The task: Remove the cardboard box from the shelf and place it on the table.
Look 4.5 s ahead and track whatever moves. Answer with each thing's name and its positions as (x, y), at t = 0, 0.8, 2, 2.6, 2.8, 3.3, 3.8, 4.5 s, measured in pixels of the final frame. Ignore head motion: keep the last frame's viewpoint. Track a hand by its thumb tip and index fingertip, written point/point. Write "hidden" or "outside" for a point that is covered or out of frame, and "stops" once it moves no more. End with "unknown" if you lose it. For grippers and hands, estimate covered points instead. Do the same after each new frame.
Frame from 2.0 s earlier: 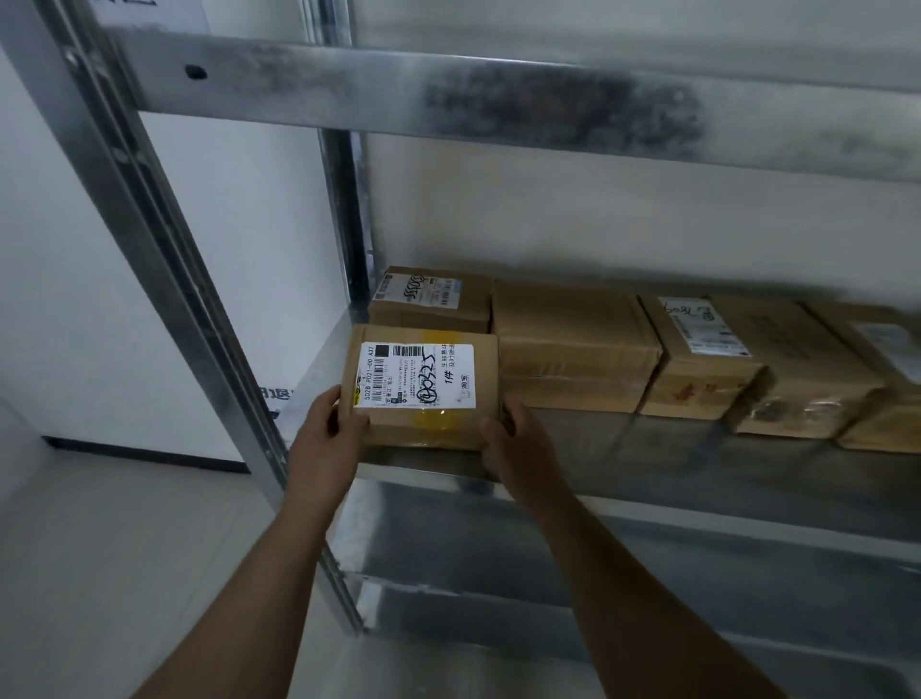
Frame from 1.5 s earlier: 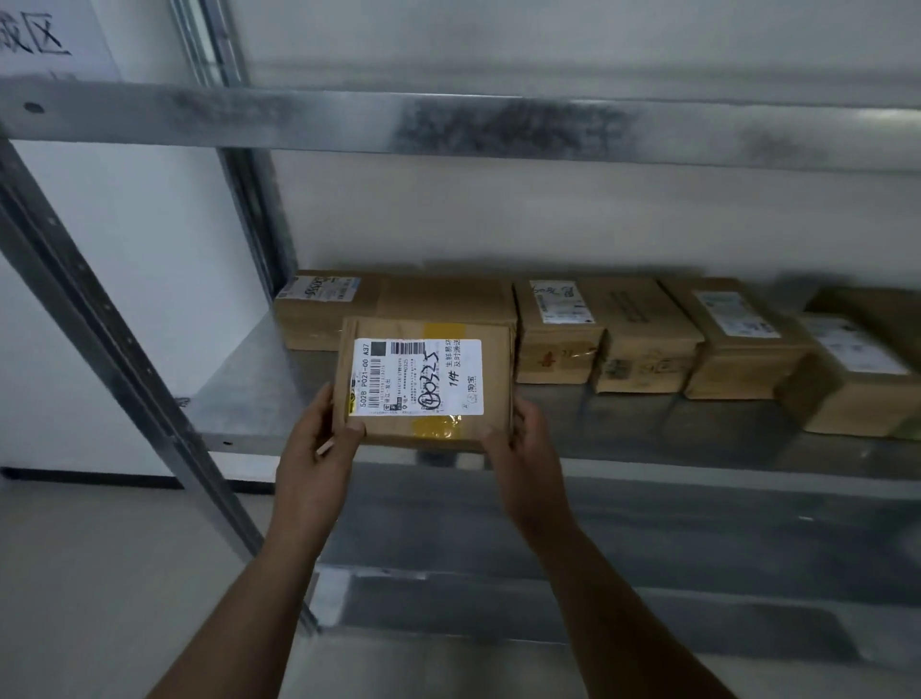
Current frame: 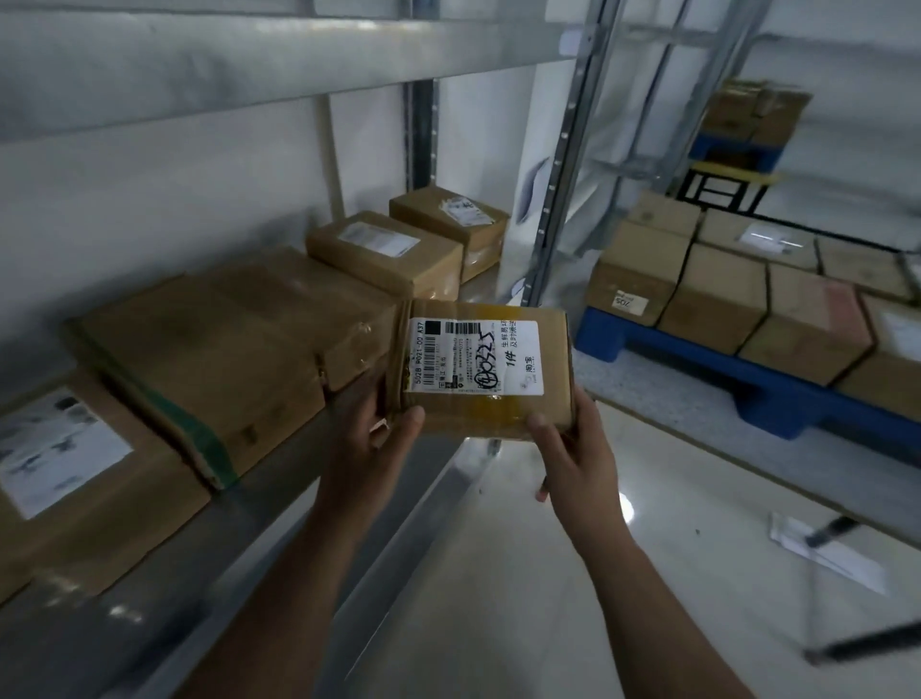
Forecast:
cardboard box with yellow tape: (482, 368) (681, 220) (690, 190) (688, 188) (688, 189) (688, 189) (688, 189) hidden
left hand: (428, 406)/(422, 373) (652, 228)/(649, 205) (652, 200)/(651, 174) (650, 203)/(647, 174) (651, 199)/(643, 176) (662, 225)/(637, 213) (598, 286)/(560, 278) (419, 421)/(354, 414)
right hand: (531, 410)/(559, 371) (707, 261)/(734, 232) (709, 213)/(724, 203) (712, 220)/(723, 207) (719, 216)/(735, 203) (689, 234)/(692, 220) (612, 292)/(599, 291) (447, 402)/(430, 388)

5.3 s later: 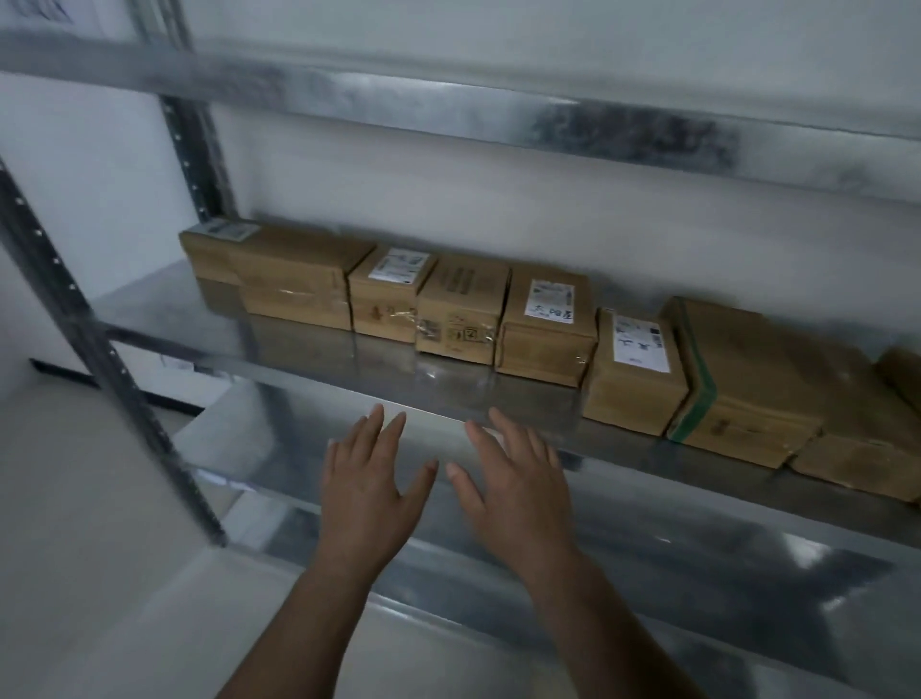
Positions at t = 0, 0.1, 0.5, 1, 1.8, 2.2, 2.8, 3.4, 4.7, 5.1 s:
cardboard box with blue-cornered label marked 0555: (216, 248) (216, 248) (216, 248) (216, 248) (216, 248) (221, 236) (207, 243) (149, 241) (505, 436) (803, 522)
left hand: (431, 459)/(399, 418) (403, 458)/(371, 422) (312, 382)/(288, 361) (235, 316)/(218, 304) (169, 244)/(174, 227) (191, 232)/(198, 220) (165, 235)/(167, 234) (97, 254)/(96, 231) (430, 440)/(460, 392) (703, 500)/(727, 456)
right hand: (454, 464)/(470, 438) (421, 456)/(437, 424) (322, 366)/(342, 345) (236, 304)/(256, 296) (187, 258)/(211, 251) (213, 247)/(250, 236) (222, 243)/(240, 251) (168, 256)/(195, 248) (499, 508)/(565, 510) (837, 630)/(913, 642)

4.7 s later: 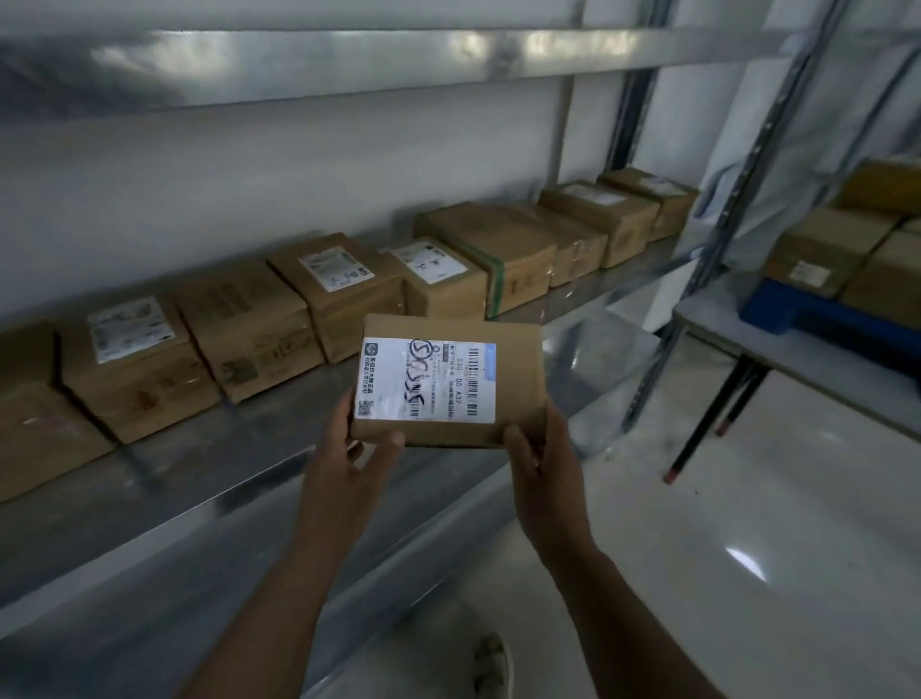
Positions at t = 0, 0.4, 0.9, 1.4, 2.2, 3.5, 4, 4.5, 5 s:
cardboard box with blue-cornered label marked 0555: (449, 382) (613, 299) (753, 259) (907, 204) (914, 167) (889, 190) stops
left hand: (408, 434)/(379, 381) (581, 320)/(562, 289) (719, 264)/(700, 243) (879, 202)/(851, 186) (868, 166)/(865, 155) (843, 193)/(835, 177) (859, 195)/(841, 188) (812, 259)/(772, 256) (742, 268)/(715, 239)
right hand: (506, 426)/(525, 394) (662, 336)/(679, 316) (797, 293)/(822, 278) outside outside (919, 219)/outside (909, 213)/(917, 201) (835, 270)/(825, 276) (774, 266)/(762, 263)

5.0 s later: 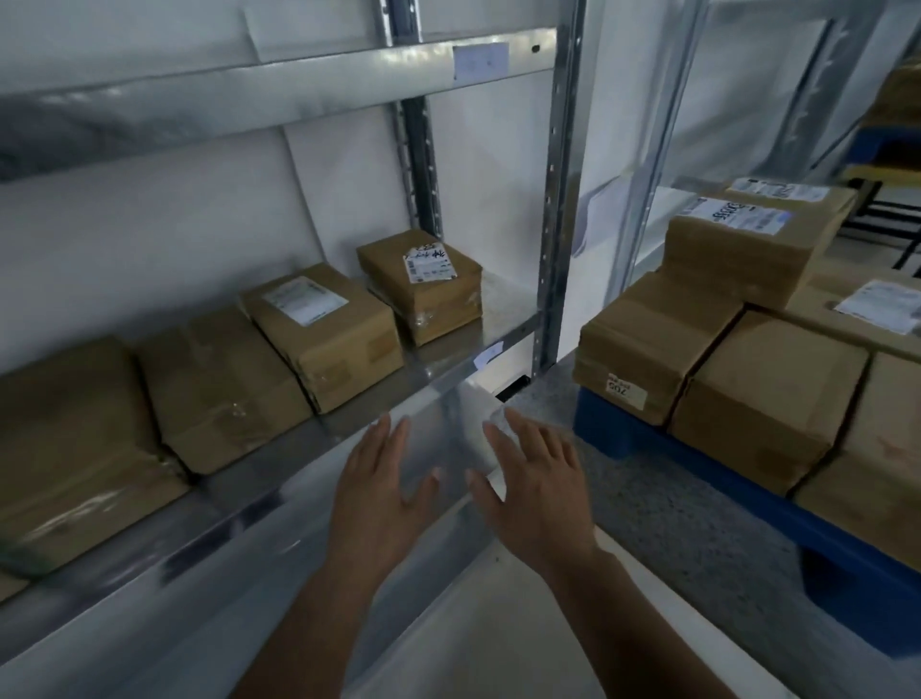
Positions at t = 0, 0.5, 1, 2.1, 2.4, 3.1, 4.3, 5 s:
left hand: (435, 463)/(401, 407) (125, 623)/(69, 565) outside unknown
right hand: (472, 468)/(489, 436) (174, 604)/(228, 543) outside unknown

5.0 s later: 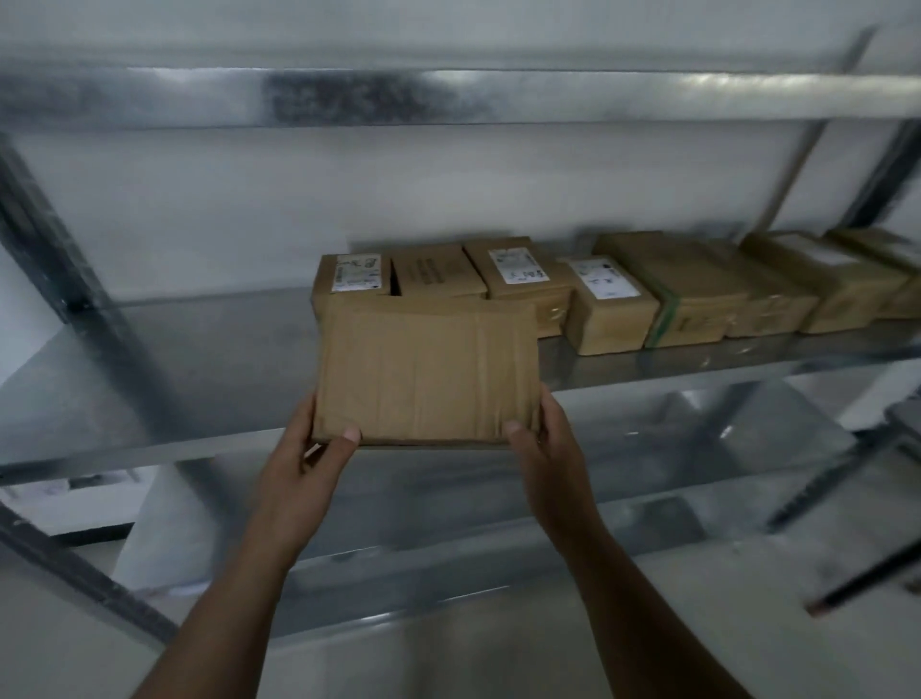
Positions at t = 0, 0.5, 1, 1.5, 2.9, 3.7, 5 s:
larger plain cardboard box: (427, 372) (672, 407) (906, 431) outside outside outside outside
left hand: (353, 423)/(330, 376) (640, 447)/(612, 386) (896, 432)/(878, 375) outside outside outside outside
right hand: (503, 419)/(520, 382) (808, 491)/(837, 452) outside outside outside outside outside

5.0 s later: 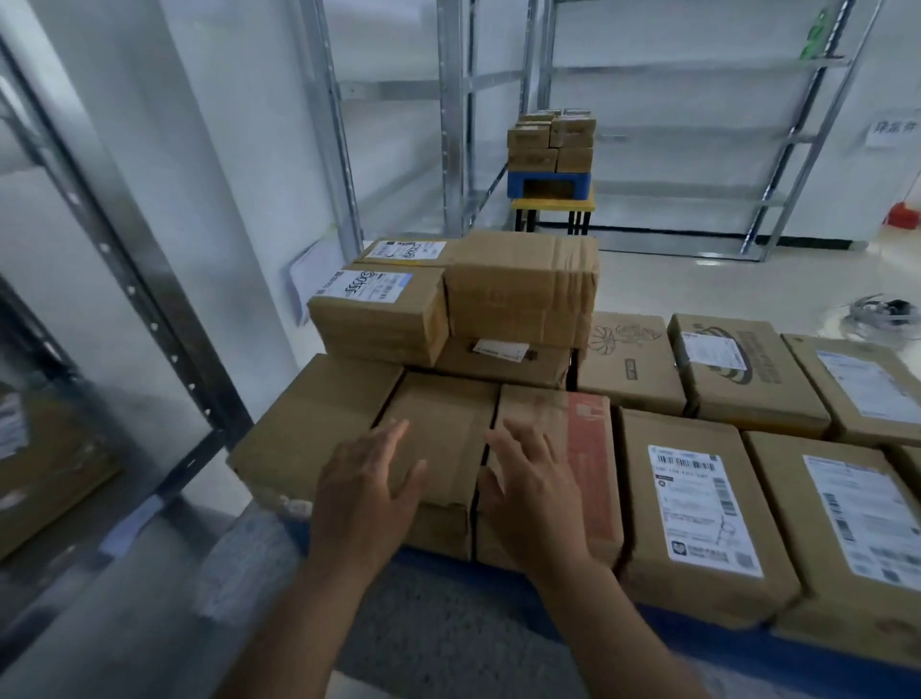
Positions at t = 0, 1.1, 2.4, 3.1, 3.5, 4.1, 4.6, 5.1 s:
left hand: (429, 454)/(406, 416) outside unknown
right hand: (483, 467)/(483, 436) outside unknown

